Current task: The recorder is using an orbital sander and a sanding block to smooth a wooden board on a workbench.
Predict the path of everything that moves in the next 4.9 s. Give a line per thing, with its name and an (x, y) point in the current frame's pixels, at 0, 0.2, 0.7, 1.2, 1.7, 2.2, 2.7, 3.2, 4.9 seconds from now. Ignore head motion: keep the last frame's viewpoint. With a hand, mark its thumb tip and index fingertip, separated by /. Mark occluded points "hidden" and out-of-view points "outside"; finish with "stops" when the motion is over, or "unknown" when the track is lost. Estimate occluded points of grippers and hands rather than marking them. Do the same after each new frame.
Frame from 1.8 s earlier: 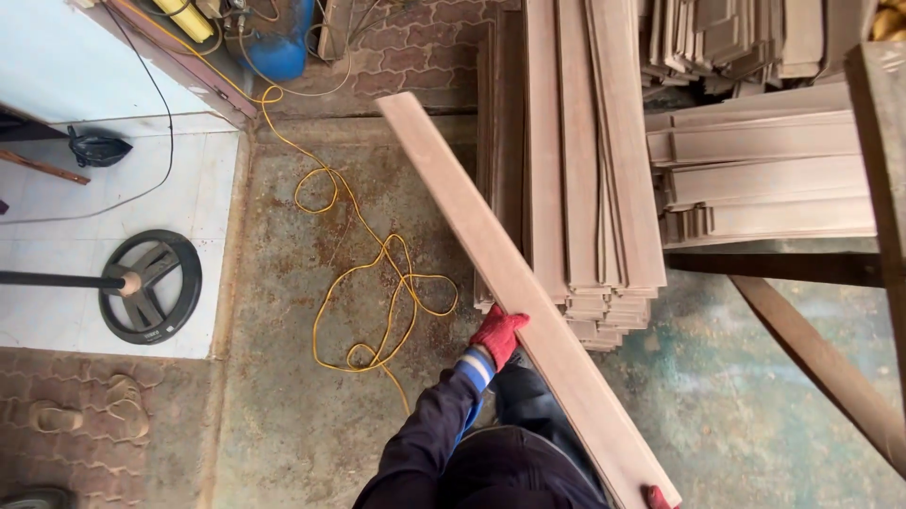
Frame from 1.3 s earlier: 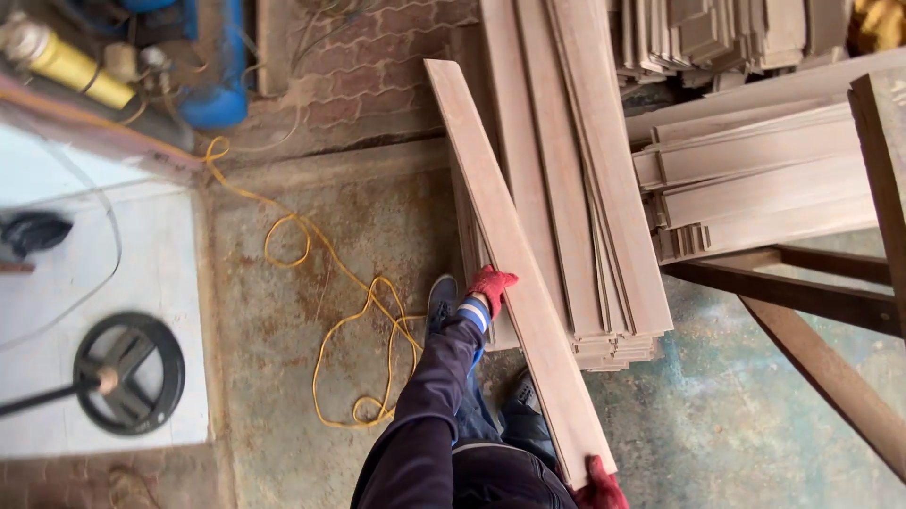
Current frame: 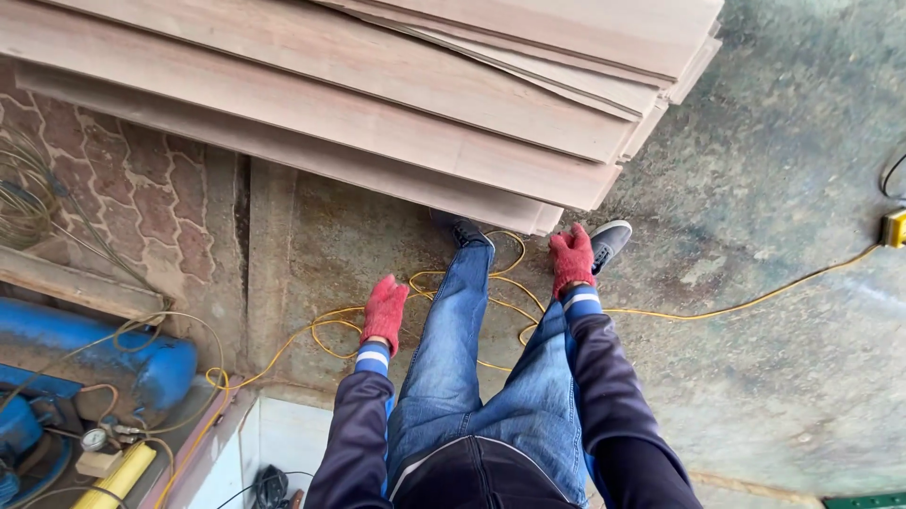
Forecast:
left hand: (407, 284)/(393, 273) (411, 284)/(397, 271) (445, 245)/(444, 243) (846, 181)/(839, 163) outside outside outside outside outside
right hand: (563, 233)/(574, 227) (547, 263)/(560, 251) (611, 301)/(613, 287) (731, 356)/(730, 353) outside outside outside outside outside

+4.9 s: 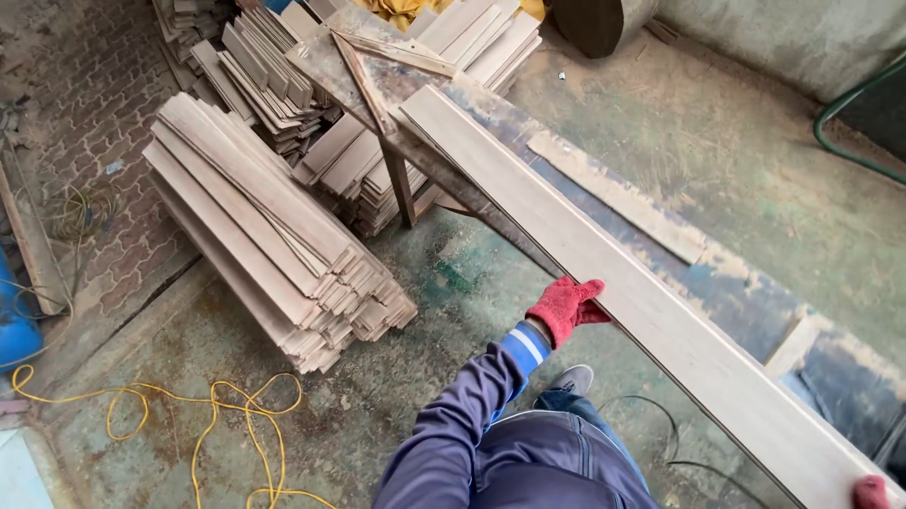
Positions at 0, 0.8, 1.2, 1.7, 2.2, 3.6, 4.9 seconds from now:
long pale wooden board: (623, 290) (540, 236) (527, 218) (519, 219) (526, 218) (539, 200) (539, 200)
teal and black orbital sander: outside outside outside outside outside (842, 403) (575, 235)
left hand: (597, 284)/(589, 282) (563, 245)/(558, 241) (594, 229)/(587, 208) (593, 248)/(579, 214) (604, 256)/(592, 216) (804, 388)/(795, 421) (599, 196)/(602, 218)
right hand: (887, 468)/(876, 457) (774, 383)/(774, 385) (702, 325)/(734, 314) (660, 295)/(697, 286) outside (824, 491)/(826, 487) (568, 212)/(581, 202)

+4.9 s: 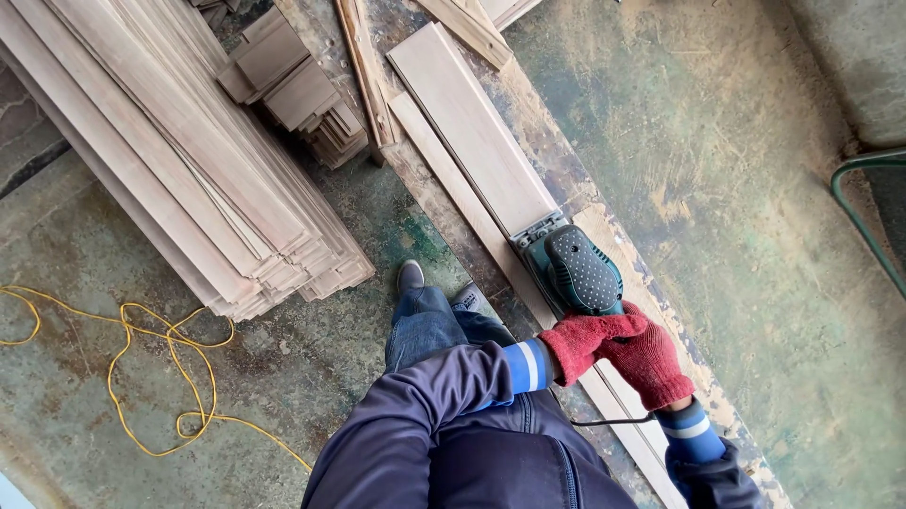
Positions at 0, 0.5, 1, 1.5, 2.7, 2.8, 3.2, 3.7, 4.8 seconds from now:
teal and black orbital sander: (573, 269) (552, 246) (515, 192) (484, 110) (518, 172) (533, 190) (597, 270) (625, 331) (501, 166)
left hand: (637, 322)/(619, 307) (613, 294)/(603, 282) (567, 215)/(558, 216) (535, 128)/(532, 126) (569, 195)/(562, 190) (581, 220)/(576, 212) (659, 314)/(638, 312) (680, 395)/(672, 402) (556, 195)/(548, 195)
right hand: (592, 333)/(609, 304) (561, 296)/(581, 267) (521, 228)/(540, 205) (488, 134)/(509, 120) (528, 207)/(544, 186) (539, 231)/(558, 208) (596, 323)/(620, 304) (637, 399)/(651, 372) (507, 190)/(525, 169)

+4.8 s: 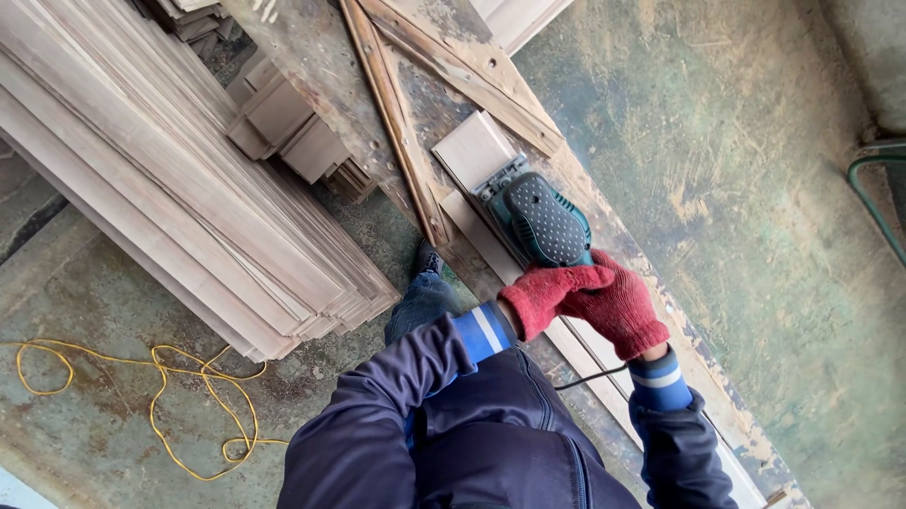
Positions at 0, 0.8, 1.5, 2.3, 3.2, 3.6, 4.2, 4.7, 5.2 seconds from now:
teal and black orbital sander: (537, 219) (513, 158) (638, 351) (681, 412) (550, 246) (489, 170) (533, 197) (623, 300) (700, 419)
left hand: (605, 277)/(589, 261) (590, 238)/(578, 219) (697, 421)/(685, 396) (737, 501)/(729, 487) (619, 295)/(602, 280) (562, 209)/(543, 205) (597, 253)/(579, 239) (677, 366)/(651, 342) (744, 506)/(700, 466)
right hand: (560, 285)/(576, 253) (536, 230)/(553, 200) (650, 433)/(671, 398) (701, 479)/(700, 458) (573, 312)/(587, 292) (521, 225)/(532, 221) (547, 253)/(555, 260) (625, 361)/(632, 361) (672, 482)/(687, 471)

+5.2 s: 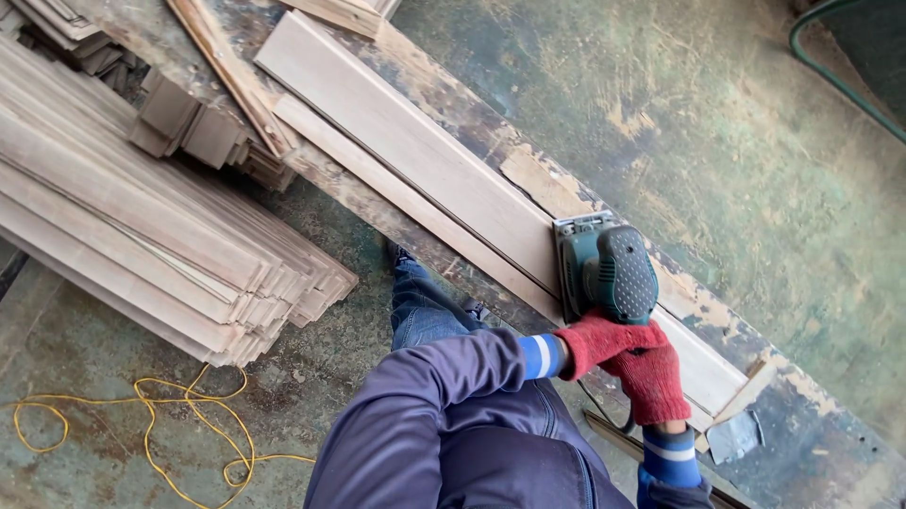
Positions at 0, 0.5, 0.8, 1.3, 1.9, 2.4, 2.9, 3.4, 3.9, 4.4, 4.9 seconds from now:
teal and black orbital sander: (609, 271) (620, 295) (554, 245) (417, 135) (290, 23) (301, 69) (473, 209) (649, 334) (662, 351) (552, 251) (417, 136)
left hand: (667, 337)/(637, 329) (658, 369)/(642, 365) (593, 308)/(589, 312) (479, 168)/(480, 175) (356, 39)/(371, 63) (376, 90)/(386, 114) (548, 249)/(539, 241) (705, 400)/(677, 391) (707, 424)/(689, 424) (624, 284)/(606, 289) (481, 153)/(470, 163)
right hand: (594, 343)/(619, 334) (610, 370)/(625, 354) (553, 318)/(569, 303) (429, 185)/(450, 187) (320, 54)/(340, 73) (310, 108)/(339, 112) (489, 279)/(510, 256) (649, 396)/(662, 393) (661, 425)/(671, 409) (569, 314)/(583, 319) (438, 193)/(456, 207)

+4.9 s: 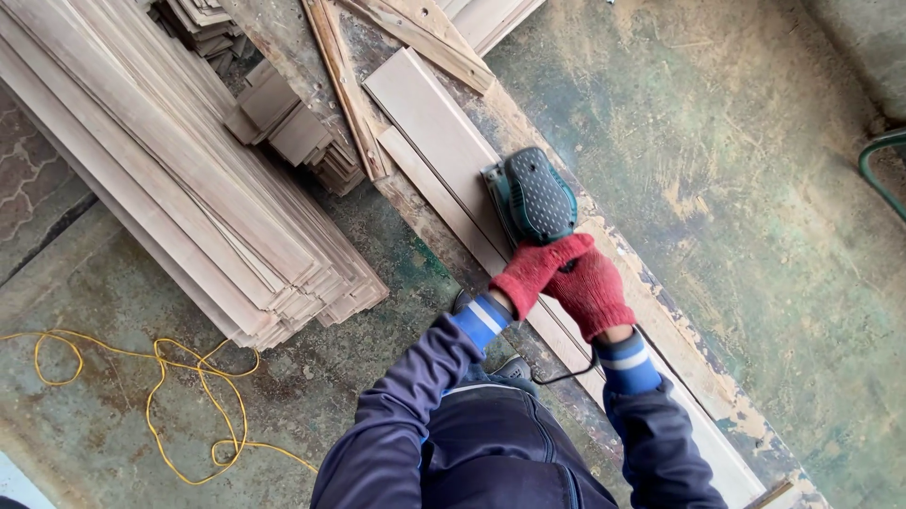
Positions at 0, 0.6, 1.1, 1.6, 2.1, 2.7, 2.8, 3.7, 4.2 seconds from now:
teal and black orbital sander: (534, 198) (479, 136) (573, 268) (696, 426) outside (712, 432) (700, 412) (614, 327) (725, 451)
left hand: (596, 230)/(573, 230) (533, 183)/(537, 179) (645, 319)/(614, 299) (756, 504)/(728, 474) outside outside/(721, 481) (756, 504)/(720, 464) (627, 362)/(616, 353) outside/(725, 494)
right hand: (545, 257)/(555, 272) (499, 192)/(510, 211) (583, 335)/(593, 345) (685, 492)/(684, 498) outside (688, 481)/(694, 493) (680, 467)/(687, 473) (628, 405)/(634, 399) outside

